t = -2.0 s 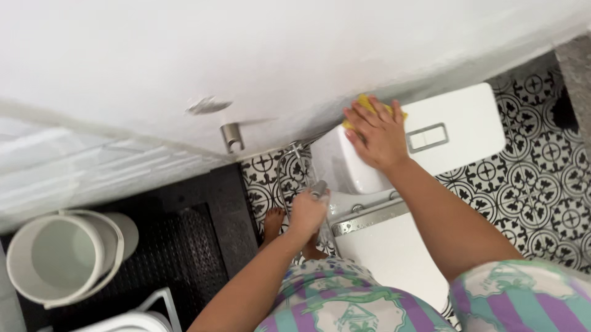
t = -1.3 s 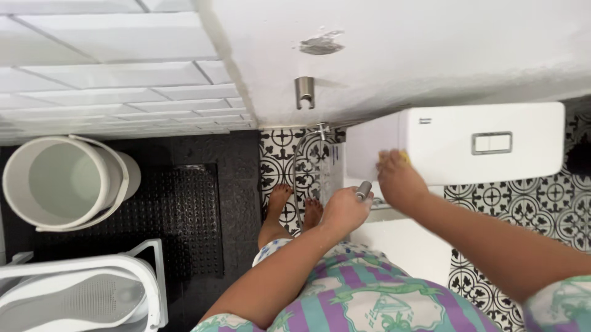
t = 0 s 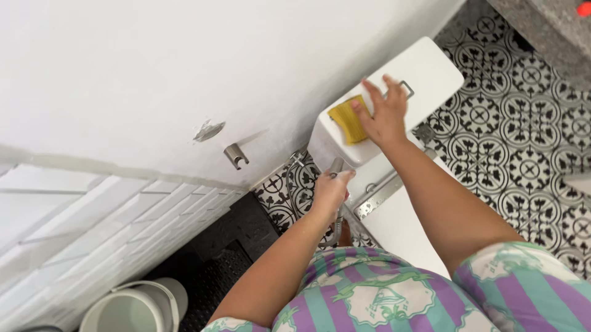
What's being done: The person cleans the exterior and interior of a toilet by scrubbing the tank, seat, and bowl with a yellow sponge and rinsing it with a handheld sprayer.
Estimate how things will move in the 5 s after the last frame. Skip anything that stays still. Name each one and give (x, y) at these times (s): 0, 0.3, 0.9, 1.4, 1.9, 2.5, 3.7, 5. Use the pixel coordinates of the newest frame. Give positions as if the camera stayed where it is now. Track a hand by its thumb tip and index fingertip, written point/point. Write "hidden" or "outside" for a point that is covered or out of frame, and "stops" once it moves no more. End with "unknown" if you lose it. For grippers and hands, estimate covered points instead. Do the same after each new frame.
yellow sponge: (350, 120) (365, 133) stops
metal handheld sprayer with hose: (335, 173) (350, 201) (339, 242) (350, 252) (369, 228) (380, 220) (372, 217) (394, 217)
left hand: (352, 174)/(350, 174) (359, 174)/(353, 177) (324, 185)/(326, 188) (323, 180)/(323, 185) (339, 174)/(338, 175) (336, 143)/(326, 139) (322, 157)/(339, 146) (327, 173)/(331, 172)
right hand: (356, 103)/(363, 91) (354, 195)/(352, 182) (346, 248)/(343, 261) (354, 264)/(359, 272) (378, 238)/(376, 246) (389, 227)/(387, 240) (380, 227)/(379, 248) (403, 226)/(390, 244)

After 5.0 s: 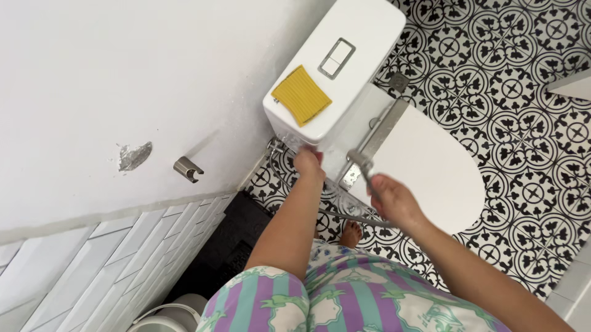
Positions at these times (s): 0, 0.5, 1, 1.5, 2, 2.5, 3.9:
yellow sponge: (301, 95) (310, 96) (315, 85) (368, 41) (312, 113) (260, 103) (310, 154)
metal handheld sprayer with hose: (365, 171) (357, 164) (356, 145) (366, 142) (330, 157) (315, 186) (345, 206)
left hand: (305, 145)/(310, 142) (330, 105)/(312, 82) (334, 98)/(308, 75) (381, 68)/(374, 39) (324, 140)/(321, 110) (279, 114)/(259, 92) (312, 147)/(302, 143)
right hand: (374, 177)/(370, 199) (372, 174)/(368, 191) (366, 153)/(363, 172) (374, 152)/(368, 171) (335, 162)/(338, 180) (320, 190)/(329, 206) (349, 216)/(358, 226)

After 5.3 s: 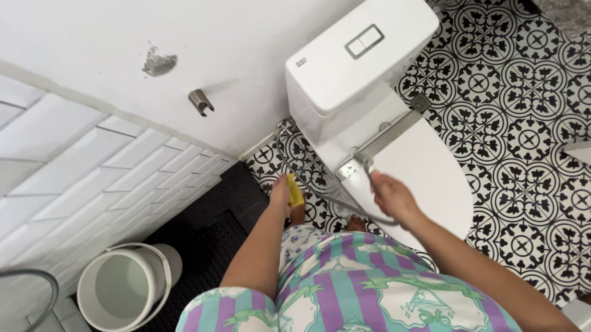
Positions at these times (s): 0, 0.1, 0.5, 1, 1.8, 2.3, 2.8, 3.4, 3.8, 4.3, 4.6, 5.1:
yellow sponge: (295, 191) (300, 197) (312, 206) (300, 195) (297, 186) (328, 211) (333, 226) (328, 228) (324, 229) (331, 229) (349, 233) (385, 243)
metal handheld sprayer with hose: (368, 171) (372, 176) (414, 130) (393, 129) (432, 88) (470, 92) (435, 131) (379, 153) (378, 150) (435, 150) (411, 189) (461, 183)
left hand: (282, 174)/(287, 176) (287, 181)/(292, 183) (297, 191)/(306, 192) (283, 180)/(297, 181) (277, 173)/(293, 175) (308, 199)/(325, 197) (314, 218)/(329, 214) (307, 222)/(316, 218) (304, 223)/(313, 219) (310, 221)/(318, 218) (329, 225)/(335, 222) (364, 234)/(376, 230)
right hand: (376, 172)/(373, 192) (380, 176)/(377, 196) (425, 133)/(407, 155) (408, 129)/(391, 154) (444, 90)/(421, 121) (484, 86)/(460, 113) (444, 129)/(434, 153) (385, 157)/(389, 172) (383, 152)/(388, 169) (439, 154)/(437, 172) (426, 193)/(428, 206) (471, 187)/(471, 201)

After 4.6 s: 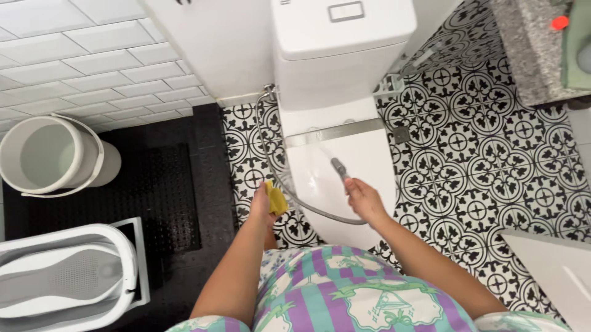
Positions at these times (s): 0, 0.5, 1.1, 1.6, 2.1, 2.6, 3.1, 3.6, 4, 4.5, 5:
yellow sponge: (276, 199) (303, 219) (329, 211) (379, 184) (362, 173) (393, 108) (395, 114) (396, 124) (385, 148) (364, 206) (362, 236)
metal handheld sprayer with hose: (343, 173) (383, 182) (449, 152) (485, 100) (469, 77) outside (482, 28) (485, 42) (468, 70) (412, 159) (372, 188)
left hand: (261, 184)/(269, 186) (288, 203)/(301, 205) (313, 197)/(326, 201) (361, 171)/(371, 169) (342, 163)/(355, 163) (375, 96)/(382, 96) (377, 103)/(383, 103) (378, 114)/(387, 115) (367, 142)/(375, 141) (344, 205)/(352, 200) (342, 240)/(349, 229)
right hand: (352, 180)/(350, 194) (388, 187)/(384, 202) (458, 153)/(443, 172) (501, 93)/(475, 119) (487, 74)/(465, 102) outside/(483, 29) (493, 18)/(482, 47) (494, 31)/(484, 59) (478, 61)/(473, 86) (422, 158)/(423, 155) (381, 190)/(383, 179)

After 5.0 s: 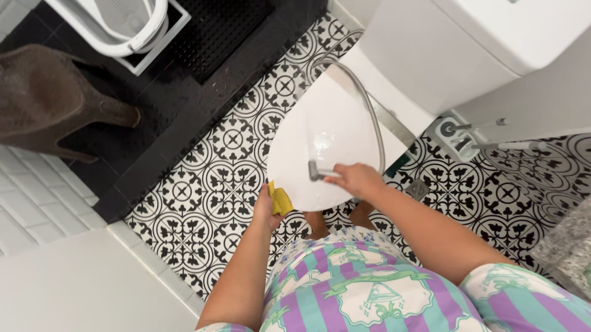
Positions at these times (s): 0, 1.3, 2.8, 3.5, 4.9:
yellow sponge: (280, 200) (295, 223) (385, 140) (339, 89) (325, 201)
metal handheld sprayer with hose: (322, 172) (353, 183) (385, 194) (368, 177) (372, 219)
left hand: (264, 184)/(279, 186) (277, 210)/(290, 211) (387, 156)/(397, 141) (352, 102)/(353, 85) (330, 220)/(331, 209)
right hand: (325, 180)/(339, 178) (357, 189)/(367, 185) (387, 199)/(398, 196) (370, 182)/(382, 182) (376, 222)/(382, 213)

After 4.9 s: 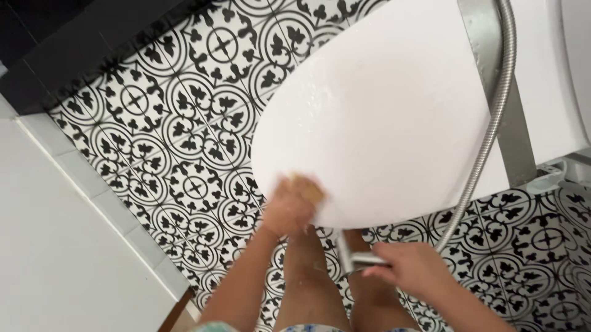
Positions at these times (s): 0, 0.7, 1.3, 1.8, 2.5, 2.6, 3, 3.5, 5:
yellow sponge: (305, 188) (484, 154) (425, 62) (372, 17) (359, 192) (335, 176) (268, 180) (442, 197) (370, 87)
metal handheld sprayer with hose: (360, 259) (432, 275) (392, 244) (383, 230) (345, 249) (345, 252) (344, 269) (416, 276) (360, 247)
left hand: (302, 218)/(308, 202) (458, 198)/(495, 176) (425, 105)/(456, 75) (379, 54)/(400, 14) (360, 194)/(376, 179) (337, 190)/(351, 176) (284, 183)/(269, 165) (439, 221)/(467, 205) (371, 113)/(388, 89)
right hand: (364, 271)/(377, 254) (434, 292)/(449, 281) (394, 261)/(407, 253) (383, 248)/(396, 242) (352, 263)/(367, 246) (352, 265)/(367, 249) (350, 283)/(366, 266) (417, 292)/(435, 284) (365, 267)/(380, 252)

